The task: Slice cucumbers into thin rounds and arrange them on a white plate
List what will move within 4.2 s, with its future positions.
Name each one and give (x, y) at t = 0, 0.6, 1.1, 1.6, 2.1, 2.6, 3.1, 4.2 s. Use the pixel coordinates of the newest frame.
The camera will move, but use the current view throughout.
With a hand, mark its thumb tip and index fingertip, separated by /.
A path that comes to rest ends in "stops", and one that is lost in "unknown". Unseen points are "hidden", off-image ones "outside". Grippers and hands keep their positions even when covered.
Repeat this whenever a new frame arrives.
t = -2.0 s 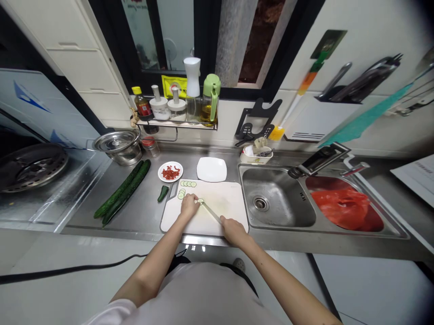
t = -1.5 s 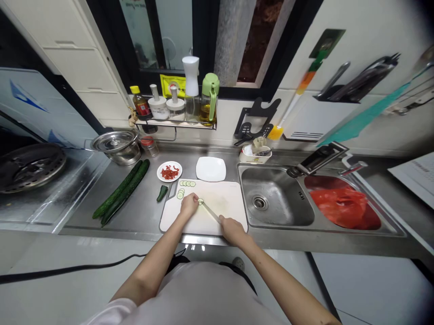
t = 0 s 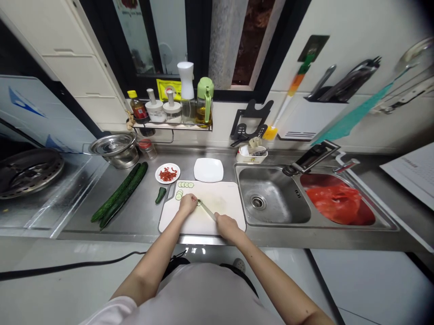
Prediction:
round cucumber slice: (199, 202) (200, 203) (197, 201) (195, 202) (179, 199) (178, 200) hidden hidden
round cucumber slice: (191, 185) (191, 185) (191, 185) (191, 185) (191, 185) (191, 185) (191, 185) (195, 200)
left hand: (196, 201)/(197, 200) (197, 201)/(197, 201) (196, 201)/(194, 199) (192, 201)/(194, 200) (176, 198)/(177, 197) (174, 198)/(176, 197) (183, 191)/(183, 189) (193, 199)/(193, 197)
right hand: (220, 221)/(216, 220) (222, 225)/(221, 224) (223, 220)/(224, 221) stops

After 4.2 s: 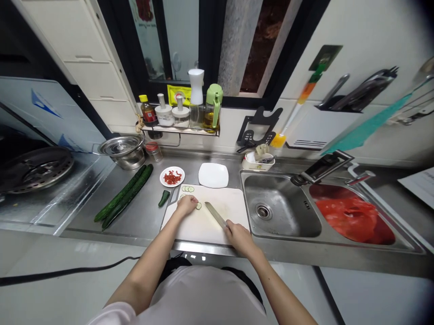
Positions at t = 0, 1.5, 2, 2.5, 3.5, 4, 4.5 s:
kitchen knife: (219, 218) (212, 222) stops
right hand: (227, 227)/(227, 229) (221, 231)/(219, 230) (220, 227)/(217, 226) stops

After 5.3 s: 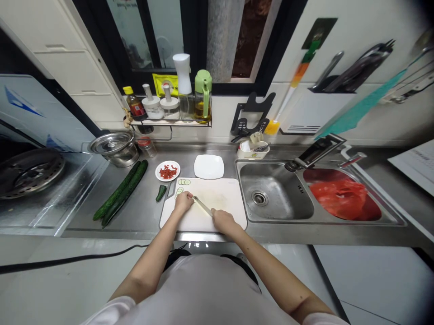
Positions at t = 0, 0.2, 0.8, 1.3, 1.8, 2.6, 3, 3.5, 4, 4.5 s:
kitchen knife: (207, 209) (207, 209) (210, 212) (221, 212) (221, 210) (222, 211) (226, 212) (226, 212) (222, 212) (214, 213)
round cucumber slice: (194, 199) (194, 198) (196, 199) (194, 201) (179, 200) hidden hidden hidden hidden hidden
round cucumber slice: (188, 182) (188, 182) (188, 182) (188, 182) (188, 182) (188, 182) (188, 181) (188, 181) (199, 200) (199, 201)
left hand: (191, 201)/(192, 197) (191, 201)/(192, 197) (192, 200)/(192, 197) (192, 200)/(192, 198) (176, 199)/(176, 199) (182, 187)/(181, 182) (186, 182)/(187, 180) (186, 181)/(188, 180) (200, 200)/(199, 198) (194, 198)/(196, 197)
right hand: (216, 216)/(212, 215) (216, 216)/(212, 215) (220, 220)/(217, 219) (228, 219)/(228, 220) (228, 218)/(227, 219) (229, 218)/(229, 220) (233, 220)/(232, 221) (232, 220)/(232, 221) (229, 220)/(229, 220) (222, 221)/(221, 221)

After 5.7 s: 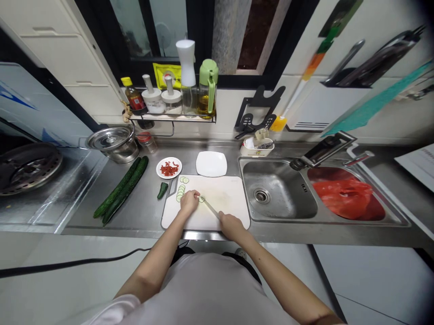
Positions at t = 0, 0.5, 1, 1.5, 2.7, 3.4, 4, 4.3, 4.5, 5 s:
kitchen knife: (214, 211) (214, 211) (214, 212) (216, 214) (215, 212) (214, 211) (223, 216) (228, 211) (227, 209) (225, 209)
round cucumber slice: (201, 199) (201, 198) (201, 199) (203, 199) (202, 198) (202, 198) (203, 198) (197, 200) (186, 200) (179, 201)
left hand: (196, 197)/(199, 195) (200, 199)/(198, 197) (201, 200)/(198, 196) (199, 200)/(200, 196) (199, 199)/(199, 196) (198, 200)/(200, 196) (201, 198)/(200, 197) (195, 200)/(194, 199) (185, 200)/(184, 200) (176, 201)/(175, 198)
right hand: (223, 219)/(220, 219) (223, 220)/(220, 218) (223, 222)/(221, 220) (225, 224)/(222, 222) (223, 219)/(219, 218) (222, 219)/(220, 218) (231, 223)/(230, 224) (235, 219)/(235, 221) (235, 217)/(234, 220) (232, 216)/(232, 219)

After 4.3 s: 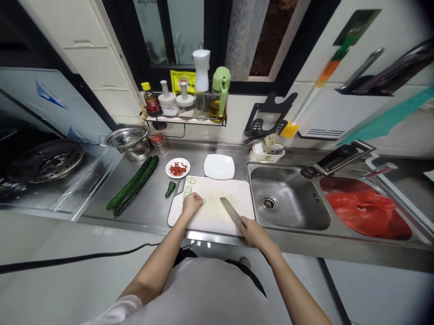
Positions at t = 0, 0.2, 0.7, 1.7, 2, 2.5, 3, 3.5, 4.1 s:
kitchen knife: (233, 214) (232, 212) (230, 212) (236, 212) (233, 211) (223, 213) stops
round cucumber slice: (203, 201) (192, 200) (185, 201) hidden hidden hidden hidden hidden hidden
round cucumber slice: (193, 181) (193, 181) (193, 181) (195, 180) (208, 196) (209, 200) stops
left hand: (201, 201)/(200, 200) (191, 200)/(190, 200) (182, 200)/(182, 198) (193, 182)/(194, 181) (203, 194)/(205, 192) (202, 197)/(205, 195) stops
right hand: (240, 223)/(240, 225) (240, 221)/(239, 224) (237, 220)/(237, 223) (242, 221)/(242, 224) (239, 219)/(239, 222) (232, 221)/(231, 221) stops

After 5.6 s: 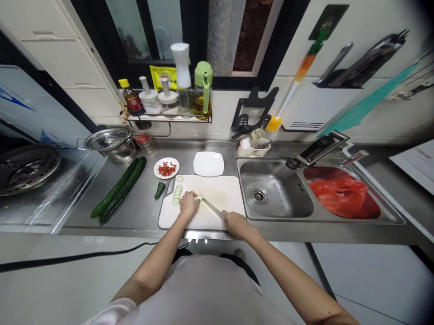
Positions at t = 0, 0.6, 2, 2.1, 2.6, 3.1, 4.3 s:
kitchen knife: (216, 211) (214, 209) (214, 210) (214, 209) (218, 211) (223, 207) (225, 207)
round cucumber slice: (199, 198) (199, 197) (201, 197) (200, 197) (201, 199) (189, 200) (175, 205)
left hand: (198, 199)/(196, 196) (198, 199)/(196, 197) (197, 198)/(198, 196) (197, 197)/(198, 196) (198, 198)/(199, 196) (186, 200)/(186, 200) (179, 180)/(177, 176)
right hand: (227, 219)/(224, 218) (224, 216)/(219, 214) (222, 215)/(219, 215) (223, 216)/(220, 215) (227, 218)/(227, 219) (231, 215)/(231, 216) (233, 216)/(233, 217)

